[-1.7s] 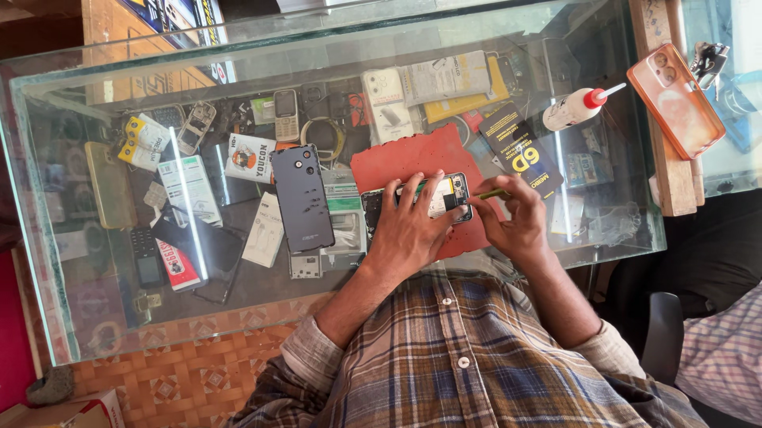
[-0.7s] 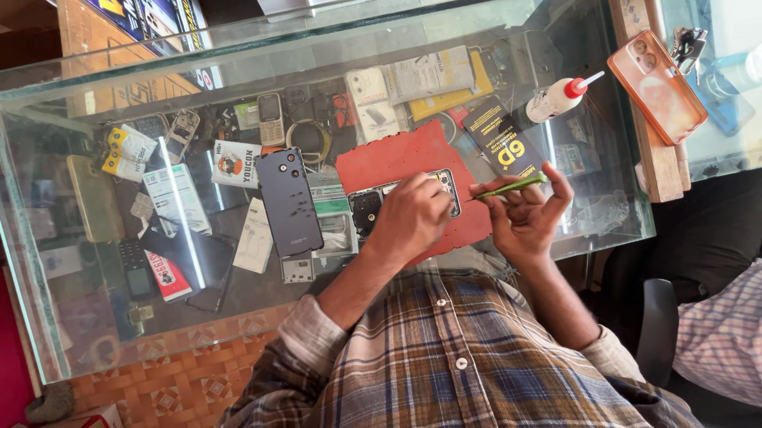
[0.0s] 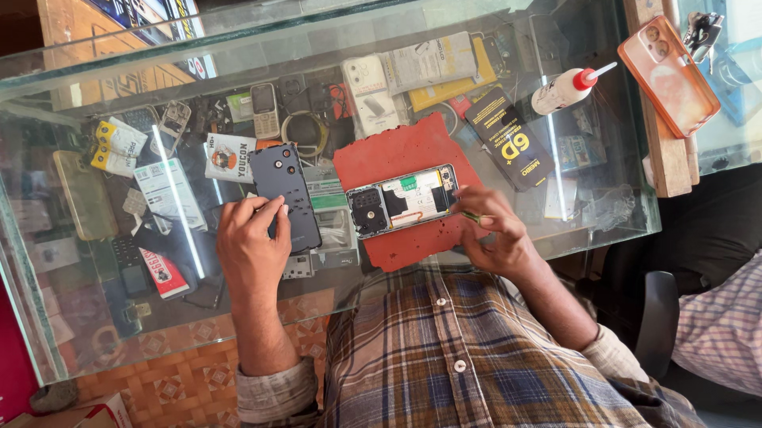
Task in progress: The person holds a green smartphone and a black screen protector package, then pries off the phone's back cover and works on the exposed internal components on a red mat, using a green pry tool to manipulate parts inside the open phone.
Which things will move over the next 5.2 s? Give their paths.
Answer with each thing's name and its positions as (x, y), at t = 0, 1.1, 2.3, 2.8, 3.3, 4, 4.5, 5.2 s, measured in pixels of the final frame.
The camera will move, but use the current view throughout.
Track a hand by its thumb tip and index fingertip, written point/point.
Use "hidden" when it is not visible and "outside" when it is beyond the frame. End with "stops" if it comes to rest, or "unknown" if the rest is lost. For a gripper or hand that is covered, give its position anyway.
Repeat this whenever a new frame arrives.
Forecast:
green precision screwdriver: (474, 218) (478, 204) (493, 197) (510, 175) (487, 153) (474, 160) (461, 165) (462, 162)
left hand: (283, 207)/(279, 198) (442, 226)/(452, 213) (451, 217)/(446, 208) (458, 211)/(451, 199) (386, 183)/(380, 177) (285, 198)/(269, 191) (288, 210)/(278, 201) (449, 225)/(450, 185)
right hand: (462, 220)/(486, 215) (460, 215)/(493, 192) (481, 203)/(511, 182) (494, 186)/(538, 157) (470, 167)/(508, 141) (463, 169)/(488, 147) (454, 174)/(467, 158) (458, 174)/(475, 153)

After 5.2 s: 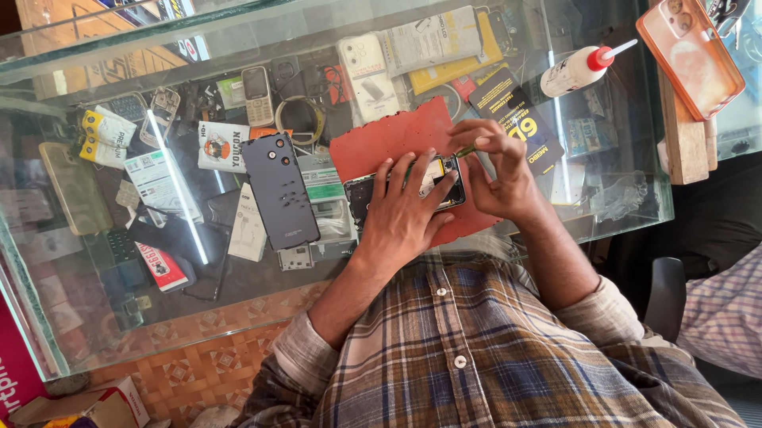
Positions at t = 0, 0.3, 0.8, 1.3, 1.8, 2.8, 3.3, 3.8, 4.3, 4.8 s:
green precision screwdriver: (466, 150) (461, 153) (462, 152) (469, 146) (469, 149) (587, 88) (645, 82) (498, 138) (479, 143) (461, 149)
white glue bottle with red cap: (575, 70) (575, 70) (575, 70) (575, 70) (575, 70) (578, 68) (647, 43) stops
left hand: (451, 214)/(452, 172) (452, 209)/(451, 170) (451, 210)/(449, 169) (451, 210)/(450, 171) (449, 209)/(448, 173) (446, 157)/(439, 151) (432, 152)/(433, 146) (281, 186)/(270, 172) (260, 198)/(247, 188) (266, 198)/(264, 181)
right hand: (461, 161)/(480, 141) (458, 157)/(473, 137) (459, 167)/(476, 147) (458, 153)/(479, 129) (462, 165)/(482, 138) (560, 82)/(607, 51) (626, 77)/(684, 56) (483, 149)/(526, 123) (469, 150)/(501, 136) (446, 153)/(468, 138)

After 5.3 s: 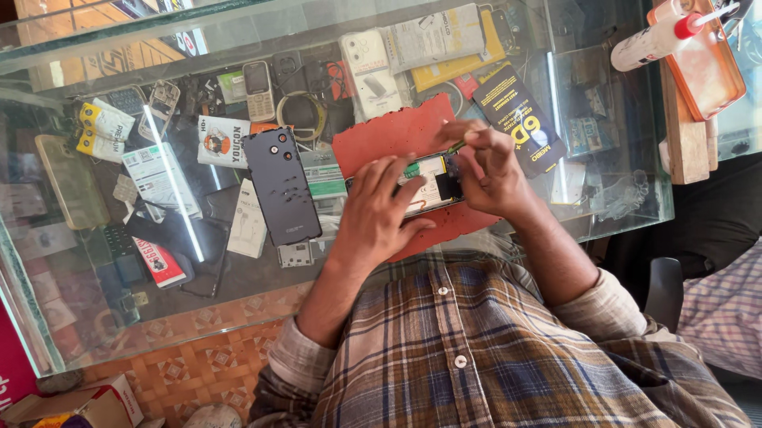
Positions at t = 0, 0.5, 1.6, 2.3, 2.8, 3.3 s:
green precision screwdriver: (455, 147) (461, 128) (457, 137) (458, 171) (486, 207) (492, 195)
left hand: (435, 224)/(420, 178) (436, 207)/(430, 174) (437, 202)/(431, 172) (434, 198)/(429, 168) (436, 157)/(436, 148) (435, 136)/(436, 135)
right hand: (454, 158)/(471, 140) (447, 139)/(469, 110) (455, 147)/(470, 123) (457, 149)/(449, 125) (479, 145)/(480, 132) (502, 206)/(505, 190)

